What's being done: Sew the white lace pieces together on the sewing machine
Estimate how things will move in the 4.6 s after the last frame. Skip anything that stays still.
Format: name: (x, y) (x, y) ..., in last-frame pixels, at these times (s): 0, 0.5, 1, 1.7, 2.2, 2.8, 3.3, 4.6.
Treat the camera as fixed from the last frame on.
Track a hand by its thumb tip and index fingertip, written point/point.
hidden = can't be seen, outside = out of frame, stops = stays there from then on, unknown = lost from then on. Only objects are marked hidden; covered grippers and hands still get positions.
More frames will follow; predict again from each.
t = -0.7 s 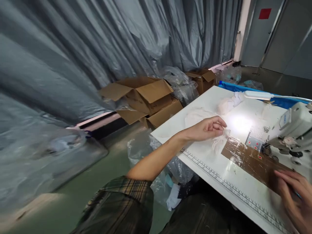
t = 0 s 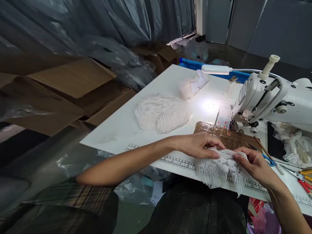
white fringed lace piece: (222, 168) (228, 146) (215, 143) (218, 139) (217, 139) (217, 140) (216, 140) (219, 142)
left hand: (220, 157)/(227, 150) (219, 144)/(221, 139) (221, 132)/(218, 126) (216, 134)/(216, 124) (214, 135)/(213, 123) (216, 135)/(214, 125) (214, 135)/(213, 124) (220, 134)/(221, 133)
right hand: (232, 154)/(229, 159) (239, 139)/(243, 137) (227, 132)/(225, 131) (233, 138)/(227, 130) (230, 140)/(224, 131) (233, 141)/(224, 133) (232, 147)/(222, 142) (232, 146)/(222, 141)

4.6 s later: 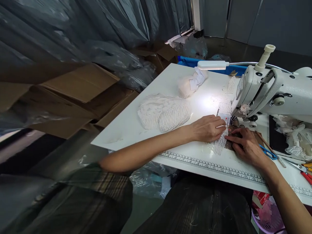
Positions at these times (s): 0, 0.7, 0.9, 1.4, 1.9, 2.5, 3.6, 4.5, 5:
white fringed lace piece: (220, 138) (221, 135) (221, 135) (222, 134) (223, 135) (225, 131) (226, 122) stops
left hand: (221, 130)/(222, 129) (224, 129)/(228, 125) (225, 131)/(229, 126) (226, 132)/(229, 125) (226, 131)/(227, 130) (227, 130)/(229, 124) (224, 132)/(222, 133) (225, 131)/(224, 134) (227, 133)/(223, 135)
right hand: (233, 141)/(223, 137) (234, 138)/(225, 132) (233, 138)/(225, 132) (234, 137)/(225, 132) (234, 137)/(226, 132) (233, 133)/(228, 126) (238, 134)/(235, 126) (233, 140)/(224, 136) (239, 130)/(231, 126)

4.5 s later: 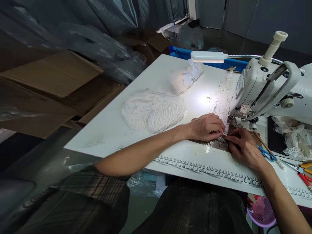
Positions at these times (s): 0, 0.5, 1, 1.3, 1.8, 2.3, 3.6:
white fringed lace piece: (223, 124) (223, 122) (223, 124) (223, 124) (224, 121) (223, 117) (222, 109)
left hand: (223, 132)/(222, 135) (224, 134)/(220, 136) (223, 136)/(220, 137) (223, 136)/(219, 138) (221, 142)/(217, 141) (220, 141)/(219, 136) (222, 138)/(222, 126)
right hand: (230, 142)/(221, 137) (237, 131)/(229, 126) (234, 134)/(226, 127) (234, 134)/(226, 128) (232, 136)/(224, 131) (233, 134)/(225, 126) (236, 130)/(232, 126)

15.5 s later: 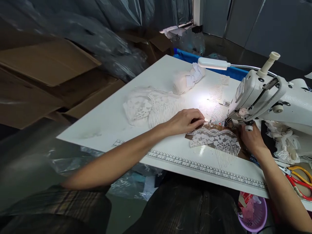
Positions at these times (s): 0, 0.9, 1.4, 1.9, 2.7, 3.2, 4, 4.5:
white fringed lace piece: (217, 143) (217, 143) (222, 142) (224, 150) (216, 144) (221, 141) (215, 140) (203, 141)
left hand: (204, 120)/(204, 123) (203, 119)/(203, 123) (213, 134)/(208, 134) (217, 148)/(219, 150) (213, 120)/(215, 118) (219, 117)/(215, 118) (215, 123)/(210, 123) (207, 133)/(207, 121)

